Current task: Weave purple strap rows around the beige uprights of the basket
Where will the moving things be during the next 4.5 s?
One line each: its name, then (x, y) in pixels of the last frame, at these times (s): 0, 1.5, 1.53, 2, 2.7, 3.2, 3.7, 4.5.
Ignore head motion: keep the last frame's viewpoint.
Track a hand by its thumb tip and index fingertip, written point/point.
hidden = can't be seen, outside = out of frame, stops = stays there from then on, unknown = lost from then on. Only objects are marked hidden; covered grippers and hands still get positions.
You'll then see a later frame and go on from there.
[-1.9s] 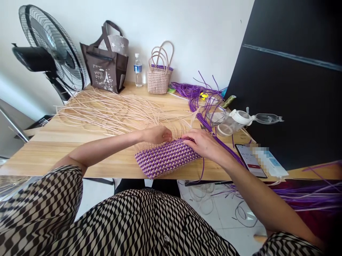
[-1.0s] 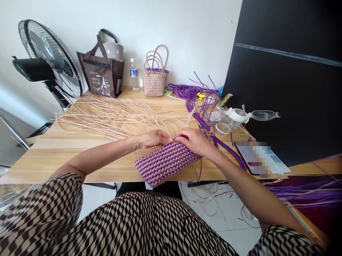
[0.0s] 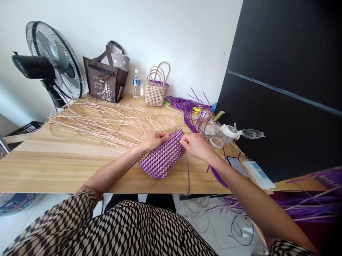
purple and beige unfinished basket: (163, 156) (161, 160) (161, 160) (163, 161) (162, 159) (162, 159) (162, 160) (160, 163)
purple weaving strap: (188, 165) (165, 164) (165, 164) (163, 166) (161, 164) (162, 164) (188, 161) (189, 169)
beige upright strap: hidden (173, 132) (173, 132) (175, 131) (200, 153) (181, 150) (179, 148) (176, 148)
left hand: (172, 137)/(169, 143) (170, 144)/(170, 143) (170, 144)/(170, 143) (171, 146)/(171, 144) (168, 140)/(168, 142) (169, 140)/(169, 143) (170, 141)/(169, 144) (173, 144)/(171, 148)
right hand: (181, 141)/(183, 147) (176, 133)/(176, 132) (176, 133)/(175, 133) (175, 136)/(176, 137) (225, 166)/(221, 165) (210, 206)/(200, 213) (184, 168)/(181, 167) (180, 152)/(182, 156)

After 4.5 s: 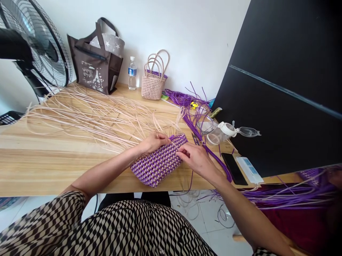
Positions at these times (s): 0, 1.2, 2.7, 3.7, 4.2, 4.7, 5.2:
purple and beige unfinished basket: (159, 161) (160, 163) (160, 166) (163, 162) (162, 164) (158, 165) (162, 169)
beige upright strap: (176, 146) (194, 161) (172, 138) (163, 133) (158, 129) (168, 146) (163, 131)
left hand: (173, 142)/(171, 146) (174, 142)/(169, 148) (172, 143)/(169, 150) (172, 145)/(165, 151) (170, 144)/(168, 146) (172, 141)/(166, 148) (177, 145)/(169, 153)
right hand: (180, 151)/(181, 155) (181, 147)/(181, 149) (172, 138)/(171, 138) unknown

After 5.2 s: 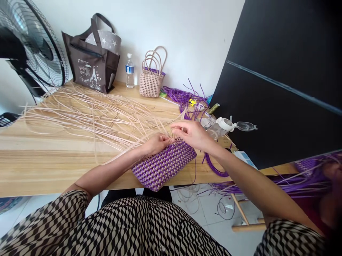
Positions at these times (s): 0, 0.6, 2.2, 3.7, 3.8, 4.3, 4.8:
beige upright strap: (163, 127) (156, 125) (163, 132) hidden hidden hidden hidden
left hand: (177, 140)/(169, 149) (179, 142)/(174, 150) (175, 142)/(173, 149) (170, 141)/(170, 143) (173, 147)/(171, 149) (176, 151)/(170, 158) (177, 147)/(172, 152)
right hand: (171, 136)/(169, 138) (168, 128)/(167, 132) (173, 132)/(173, 138) (185, 144)/(183, 148) (186, 144)/(184, 149) (183, 142)/(181, 147) (186, 142)/(182, 144)

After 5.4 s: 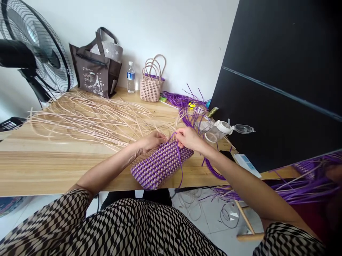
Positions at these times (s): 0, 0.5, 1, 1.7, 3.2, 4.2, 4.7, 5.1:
purple and beige unfinished basket: (160, 164) (159, 161) (159, 156) (160, 162) (159, 158) (160, 163) stops
purple weaving strap: (181, 163) (172, 160) (169, 167) (165, 163) (163, 160) (196, 129) (183, 165) (183, 165)
beige upright strap: hidden hidden hidden (171, 125) hidden (181, 147) (176, 145) (177, 147)
left hand: (172, 140)/(169, 146) (172, 138)/(168, 142) (167, 138)/(166, 139) (169, 143)/(171, 145) (165, 137)/(166, 138) (172, 140)/(171, 145) stops
right hand: (175, 136)/(175, 141) (170, 134)/(166, 133) (168, 159)/(176, 165) (169, 128)/(172, 131) unknown

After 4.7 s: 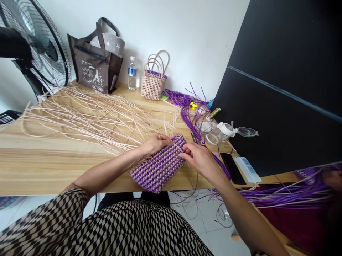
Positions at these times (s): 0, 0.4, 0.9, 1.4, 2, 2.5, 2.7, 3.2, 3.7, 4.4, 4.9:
purple and beige unfinished basket: (159, 166) (160, 166) (160, 169) (161, 170) (162, 169) (159, 169) (157, 171) (161, 169) (165, 173) (163, 170) (162, 169)
purple weaving strap: (197, 179) (197, 179) (197, 179) (197, 179) (197, 179) (197, 179) (197, 179) (197, 179) (197, 179) (197, 179) (195, 145)
beige upright strap: (178, 147) (180, 149) (184, 161) (173, 138) (193, 85) (171, 141) (170, 143) (174, 130) (158, 124) (168, 130) (171, 131)
left hand: (174, 143)/(173, 146) (174, 142)/(172, 147) (176, 144)/(172, 150) (176, 144)/(170, 152) (174, 147)/(174, 151) (169, 143)/(168, 146) (172, 141)/(168, 147) (178, 142)/(169, 150) (181, 148)/(174, 156) (179, 142)/(166, 151) (178, 143)/(165, 150)
right hand: (185, 150)/(185, 152) (182, 153)/(181, 156) (176, 142)/(180, 141) (174, 138)/(174, 136) outside (173, 146)/(173, 149) (170, 151)/(171, 153) (177, 136)/(176, 140) (164, 128)/(164, 131) (194, 145)/(189, 145) (197, 142)/(195, 146)

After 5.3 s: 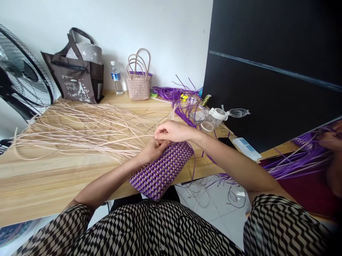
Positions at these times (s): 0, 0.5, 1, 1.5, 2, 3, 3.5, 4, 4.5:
purple and beige unfinished basket: (161, 170) (163, 173) (162, 172) (163, 171) (162, 172) (161, 171) (161, 175) (161, 167) (158, 160)
purple weaving strap: (194, 162) (194, 162) (194, 162) (194, 162) (194, 162) (194, 162) (189, 162) (178, 164) (175, 165)
beige upright strap: (152, 134) (151, 127) hidden hidden hidden hidden hidden hidden hidden
left hand: (170, 141)/(167, 151) (175, 143)/(174, 149) (172, 139)/(165, 151) (161, 133)/(157, 145) (165, 144)/(164, 147) (171, 146)/(169, 148) (173, 152)/(166, 157) (171, 141)/(170, 146) (165, 134)/(164, 138)
right hand: (157, 137)/(158, 141) (156, 134)/(158, 136) (175, 141)/(175, 145) (179, 139)/(178, 143) (176, 139)/(174, 143) (176, 138)/(174, 140) (177, 147)/(180, 153) (172, 133)/(170, 137) (167, 128)/(164, 129)

